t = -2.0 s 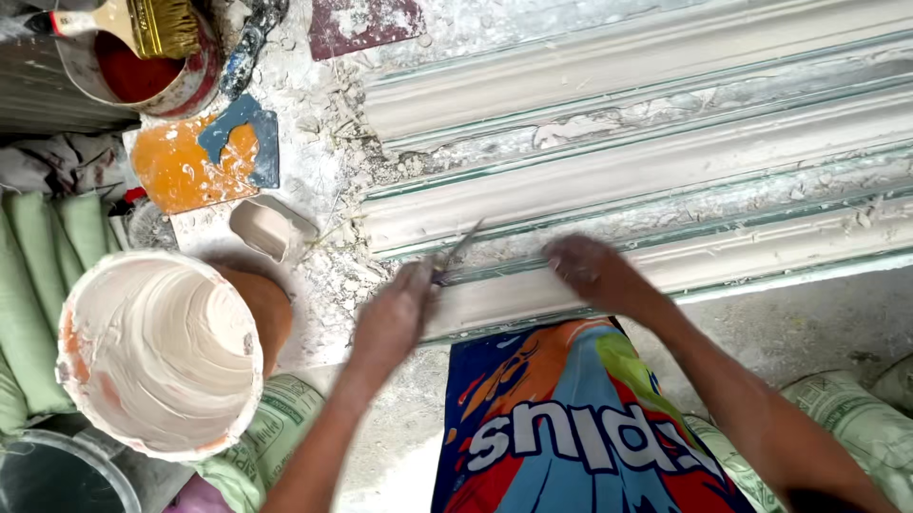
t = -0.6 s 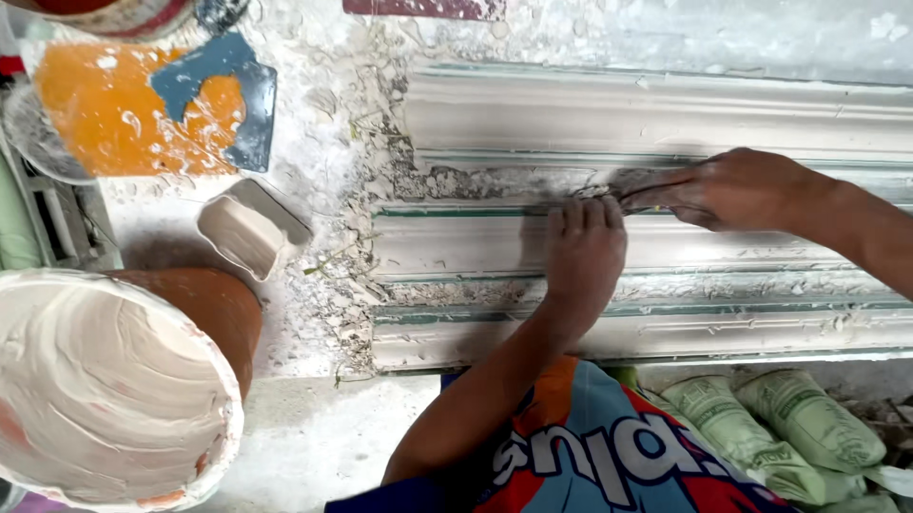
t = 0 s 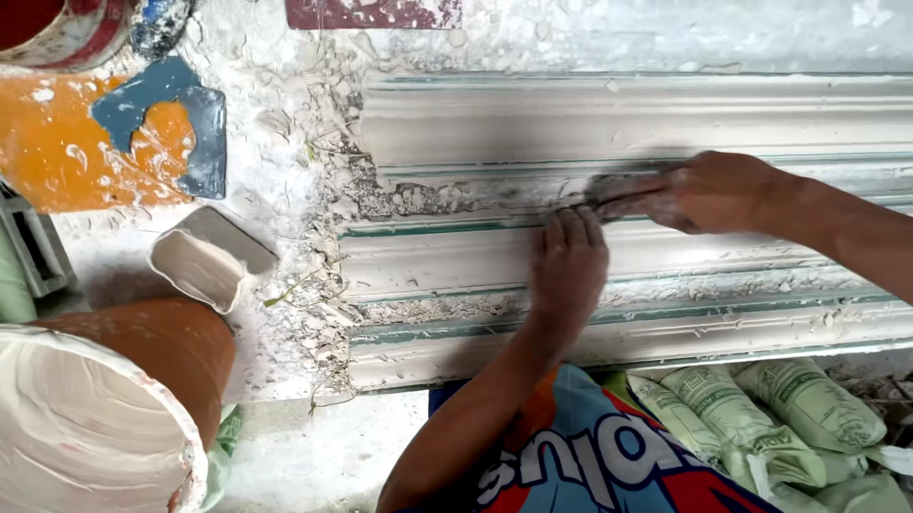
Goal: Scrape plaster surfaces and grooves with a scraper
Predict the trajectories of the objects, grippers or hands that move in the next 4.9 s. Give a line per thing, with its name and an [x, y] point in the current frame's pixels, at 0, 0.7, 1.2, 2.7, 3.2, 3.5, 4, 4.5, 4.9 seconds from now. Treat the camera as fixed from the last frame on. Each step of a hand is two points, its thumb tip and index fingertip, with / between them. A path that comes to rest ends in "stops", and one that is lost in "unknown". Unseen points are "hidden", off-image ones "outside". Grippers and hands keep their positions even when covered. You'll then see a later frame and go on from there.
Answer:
metal scraper with purple handle: [625, 204] [569, 213] [451, 201] [769, 189] outside [903, 182] outside outside outside
left hand: [587, 227]/[579, 211] [536, 235]/[538, 226] [456, 248]/[400, 211] [773, 198]/[767, 193] outside [901, 200]/[892, 174] outside outside outside
right hand: [661, 208]/[609, 209] [601, 222]/[564, 219] [480, 234]/[462, 195] [775, 258]/[818, 236] [766, 268]/[797, 240] outside outside outside outside

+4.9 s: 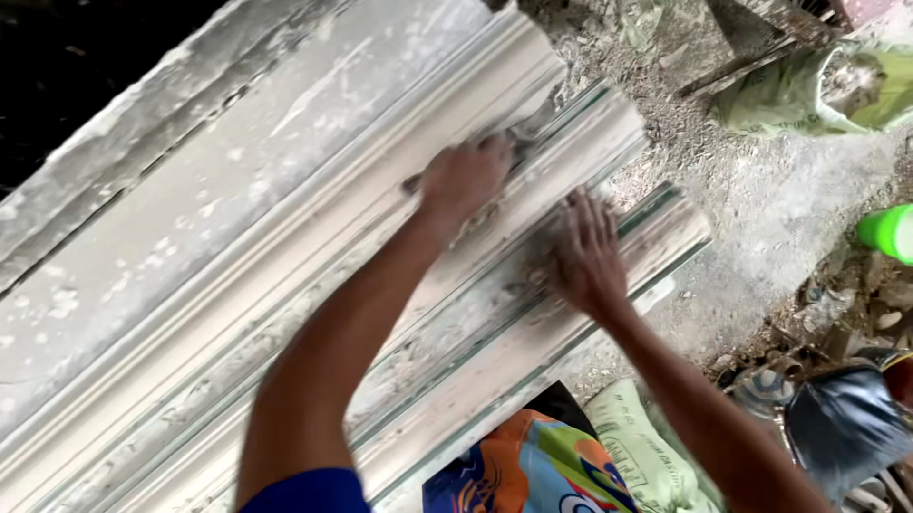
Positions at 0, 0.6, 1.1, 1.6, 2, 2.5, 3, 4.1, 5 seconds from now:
metal scraper with purple handle: [492, 154] [467, 272] [414, 362] [371, 396] [463, 313] [587, 215] [354, 391] [605, 190] [572, 224]
left hand: [494, 166]/[489, 164] [471, 303]/[459, 287] [405, 395]/[409, 362] [359, 441]/[369, 410] [459, 350]/[465, 319] [574, 244]/[579, 224] [351, 423]/[341, 393] [589, 217]/[596, 194] [554, 257]/[581, 226]
right hand: [553, 247]/[564, 204] [550, 248]/[557, 208] [494, 306]/[490, 278] [385, 374]/[386, 374] [486, 285]/[489, 287] [612, 199]/[604, 201] [678, 212]/[673, 179] [664, 211]/[671, 187] [653, 209]/[667, 181]

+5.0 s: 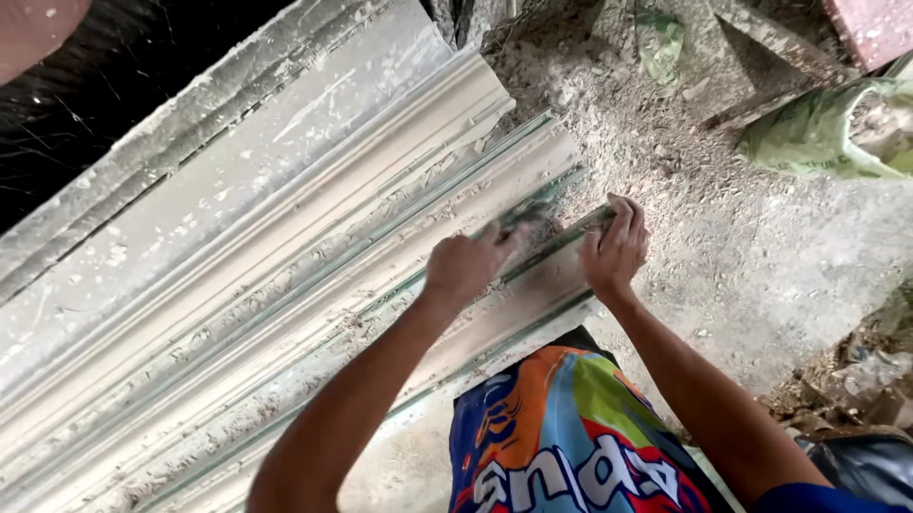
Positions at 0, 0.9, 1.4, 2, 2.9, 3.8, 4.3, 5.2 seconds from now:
metal scraper with purple handle: [508, 231] [423, 300] [346, 336] [362, 341] [323, 361] [349, 343] [324, 357] [292, 384]
left hand: [489, 258]/[518, 234] [418, 322]/[397, 291] [335, 346]/[335, 345] [351, 356]/[334, 345] [304, 378]/[298, 360] [328, 358]/[315, 345] [294, 376]/[290, 363] [269, 401]/[263, 388]
right hand: [597, 226]/[610, 202] [431, 311]/[407, 294] [356, 344]/[347, 326] [379, 350]/[366, 329] [330, 364]/[320, 354] [373, 347]/[356, 329] [343, 353]/[329, 346] [305, 383]/[297, 375]

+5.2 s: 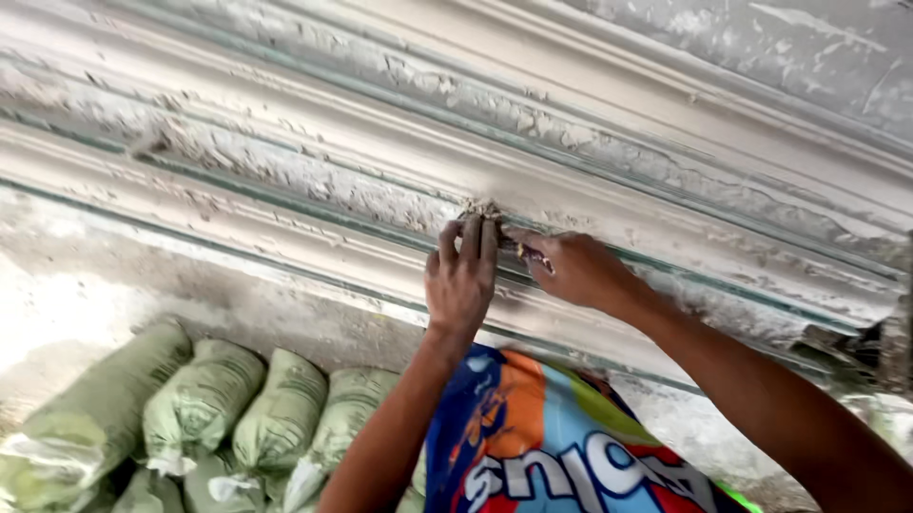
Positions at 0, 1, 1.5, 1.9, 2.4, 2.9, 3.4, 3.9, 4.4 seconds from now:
metal scraper with purple handle: [515, 245] [250, 149] [33, 69] outside outside outside outside outside outside
left hand: [481, 237]/[488, 220] [241, 154]/[230, 130] [57, 81]/[49, 57] outside outside outside outside outside outside
right hand: [529, 258]/[508, 232] [258, 183]/[247, 154] [11, 119]/[15, 87] outside outside outside outside outside outside

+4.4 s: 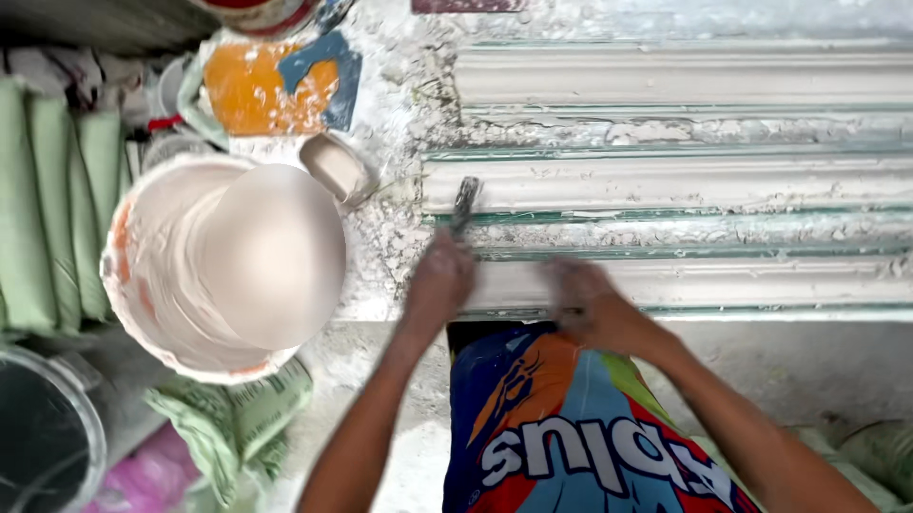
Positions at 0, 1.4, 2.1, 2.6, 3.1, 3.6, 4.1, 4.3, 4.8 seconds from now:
metal scraper with purple handle: [461, 217] [851, 203] outside outside outside outside outside outside outside
left hand: [473, 260]/[449, 227] [853, 207]/[819, 213] outside outside outside outside outside outside outside
right hand: [548, 322]/[547, 268] [743, 287]/[812, 268] outside outside outside outside outside outside outside

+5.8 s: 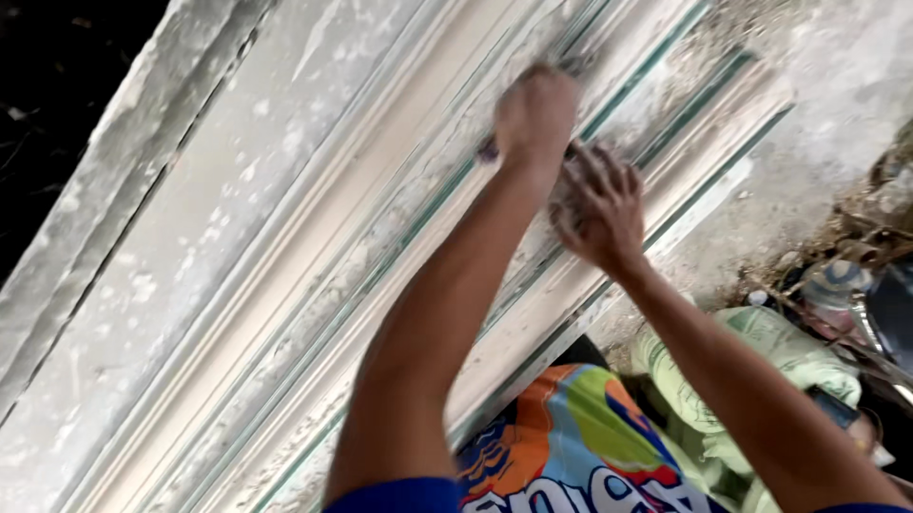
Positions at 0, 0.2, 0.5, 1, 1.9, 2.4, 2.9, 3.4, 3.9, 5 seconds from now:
metal scraper with purple handle: [553, 86] outside [522, 110] [621, 2] outside outside outside outside outside outside
left hand: [553, 95]/[535, 96] outside [525, 114]/[497, 118] [622, 14]/[617, 26] outside outside outside outside outside outside
right hand: [547, 209]/[558, 158] [554, 211]/[566, 170] [549, 201]/[555, 149] [552, 210]/[556, 167] [399, 370]/[384, 356] outside outside outside outside outside

